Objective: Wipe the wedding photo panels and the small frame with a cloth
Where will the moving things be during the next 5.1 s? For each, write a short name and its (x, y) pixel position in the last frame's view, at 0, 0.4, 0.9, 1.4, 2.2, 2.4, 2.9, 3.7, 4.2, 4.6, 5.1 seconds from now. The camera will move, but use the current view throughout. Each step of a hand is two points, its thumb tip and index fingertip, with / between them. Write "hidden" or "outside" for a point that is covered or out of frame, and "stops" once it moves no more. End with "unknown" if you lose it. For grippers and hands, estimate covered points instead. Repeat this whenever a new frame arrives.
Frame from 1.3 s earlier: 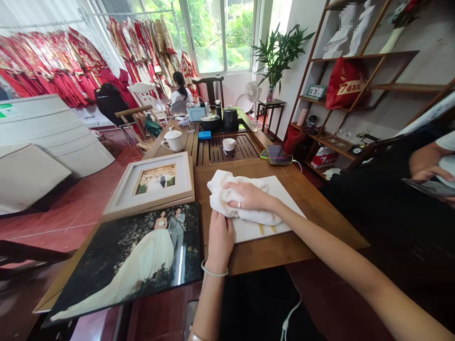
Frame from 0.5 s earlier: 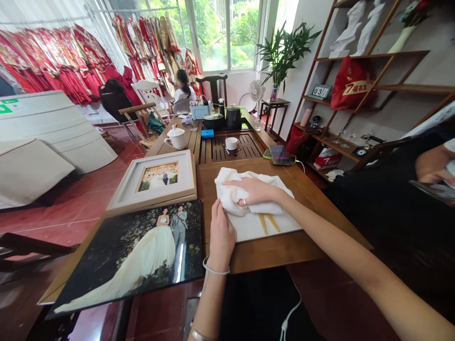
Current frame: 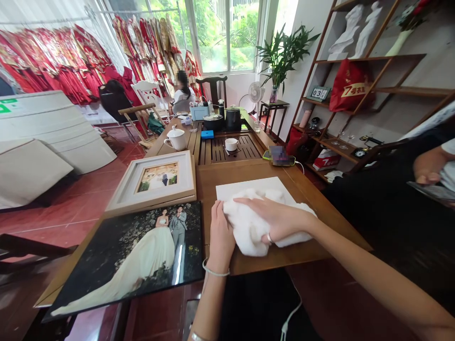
white cloth: (262, 221) (274, 222) (257, 215) (280, 214) (286, 217) (287, 217) (254, 200) (275, 187) (288, 211) (277, 192) (233, 192)
right hand: (261, 241)/(233, 202) (270, 233)/(249, 204) (253, 230)/(231, 207) (275, 219)/(262, 192) (277, 235)/(267, 206) (280, 230)/(272, 203) (243, 209)/(238, 179) (263, 187)/(263, 172) (278, 215)/(273, 197) (265, 187)/(264, 177) (227, 195)/(220, 183)

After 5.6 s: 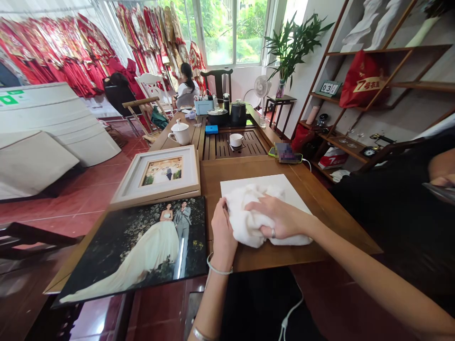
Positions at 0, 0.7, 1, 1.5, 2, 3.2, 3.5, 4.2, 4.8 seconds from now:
white cloth: (259, 216) (257, 218) (286, 222) (277, 187) (286, 218) (299, 213) (282, 184) (264, 205) (248, 190)
left hand: (227, 208)/(229, 199) (230, 206)/(228, 194) (239, 211)/(239, 202) (239, 213)/(240, 202) (236, 215)/(239, 203) (235, 215)/(240, 203) (236, 215)/(240, 203) (237, 215)/(237, 199) (231, 205)/(227, 193)
right hand: (262, 229)/(245, 216) (255, 226)/(245, 219) (284, 227)/(272, 216) (267, 183)/(264, 176) (274, 230)/(269, 210) (290, 216)/(284, 203) (271, 184)/(268, 177) (255, 214)/(248, 207) (236, 200)/(235, 192)

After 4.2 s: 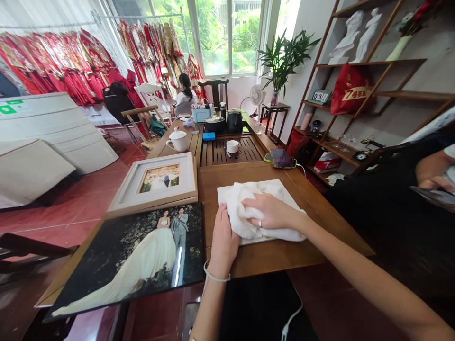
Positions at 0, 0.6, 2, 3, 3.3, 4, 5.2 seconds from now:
white cloth: (259, 210) (244, 196) (274, 199) (281, 202) (294, 222) (273, 184) (273, 214)
left hand: (233, 221)/(234, 205) (227, 211)/(223, 199) (239, 220)/(239, 208) stops
right hand: (251, 219)/(244, 212) (232, 206)/(231, 197) (260, 205)/(257, 194) (270, 208)/(267, 199) (291, 227)/(282, 217) (264, 185)/(262, 178) (268, 223)/(259, 212)

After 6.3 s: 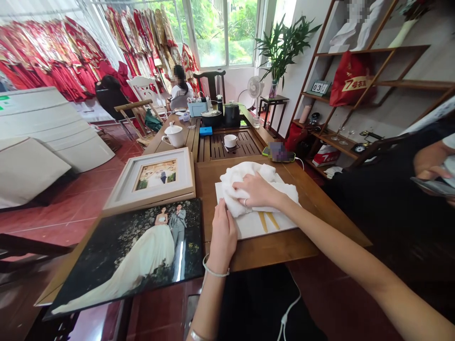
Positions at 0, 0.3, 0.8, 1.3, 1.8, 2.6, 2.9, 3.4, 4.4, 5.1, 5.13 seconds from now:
white cloth: (252, 188) (263, 215) (239, 188) (262, 212) (283, 188) (296, 199) (279, 186) (298, 218) (264, 194) stops
left hand: (228, 211)/(229, 199) (230, 210)/(229, 197) (233, 208)/(226, 192) (232, 211)/(231, 196) (242, 218)/(242, 207) stops
right hand: (241, 200)/(236, 193) (248, 232)/(248, 220) (231, 201)/(227, 191) (251, 226)/(245, 214) (270, 190)/(269, 182) (285, 202)/(281, 194) (267, 186)/(265, 178) (289, 222)/(281, 213) (255, 202)/(247, 192) (250, 200)/(246, 191) (247, 198)/(245, 189)

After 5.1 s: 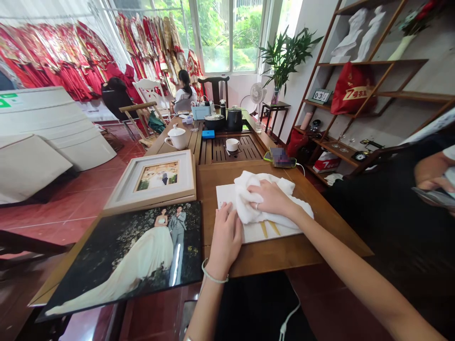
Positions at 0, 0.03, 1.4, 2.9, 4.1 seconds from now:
white cloth: (264, 197) (263, 196) (252, 213) (292, 210) (291, 199)
left hand: (239, 219)/(243, 212) (238, 218)/(243, 212) (232, 214)/(223, 196) (233, 218)/(234, 204) (233, 218)/(234, 203)
right hand: (251, 204)/(247, 195) (248, 203)/(246, 193) (244, 227)/(230, 203) (278, 211)/(272, 190) (273, 197)/(271, 180)

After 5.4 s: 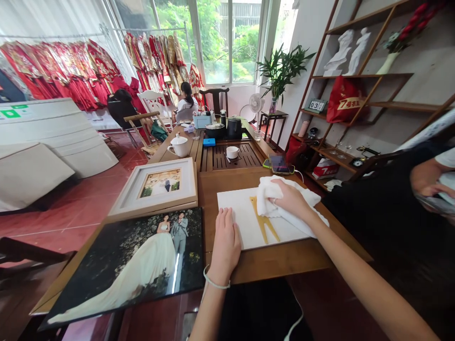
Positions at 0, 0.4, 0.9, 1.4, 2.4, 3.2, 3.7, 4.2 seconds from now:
white cloth: (284, 201) (260, 197) (264, 218) (252, 206) (319, 217) (312, 221) stops
white-backed wedding photo panel with gold stand: (262, 216) (262, 216) (262, 216) (262, 216) (262, 215) (251, 213) (232, 183) (273, 190)
left hand: (234, 224)/(234, 209) (233, 222)/(229, 205) (234, 220)/(227, 206) (231, 219)/(223, 203) (226, 216)/(221, 209) (224, 208)/(215, 202) (226, 176)/(226, 173) (228, 208)/(227, 206)
right hand: (271, 198)/(271, 182) (244, 204)/(238, 187) (254, 224)/(244, 206) (237, 217)/(227, 204) (288, 195)/(285, 189) (263, 192)/(262, 186) (247, 213)/(240, 187) (304, 198)/(309, 187)

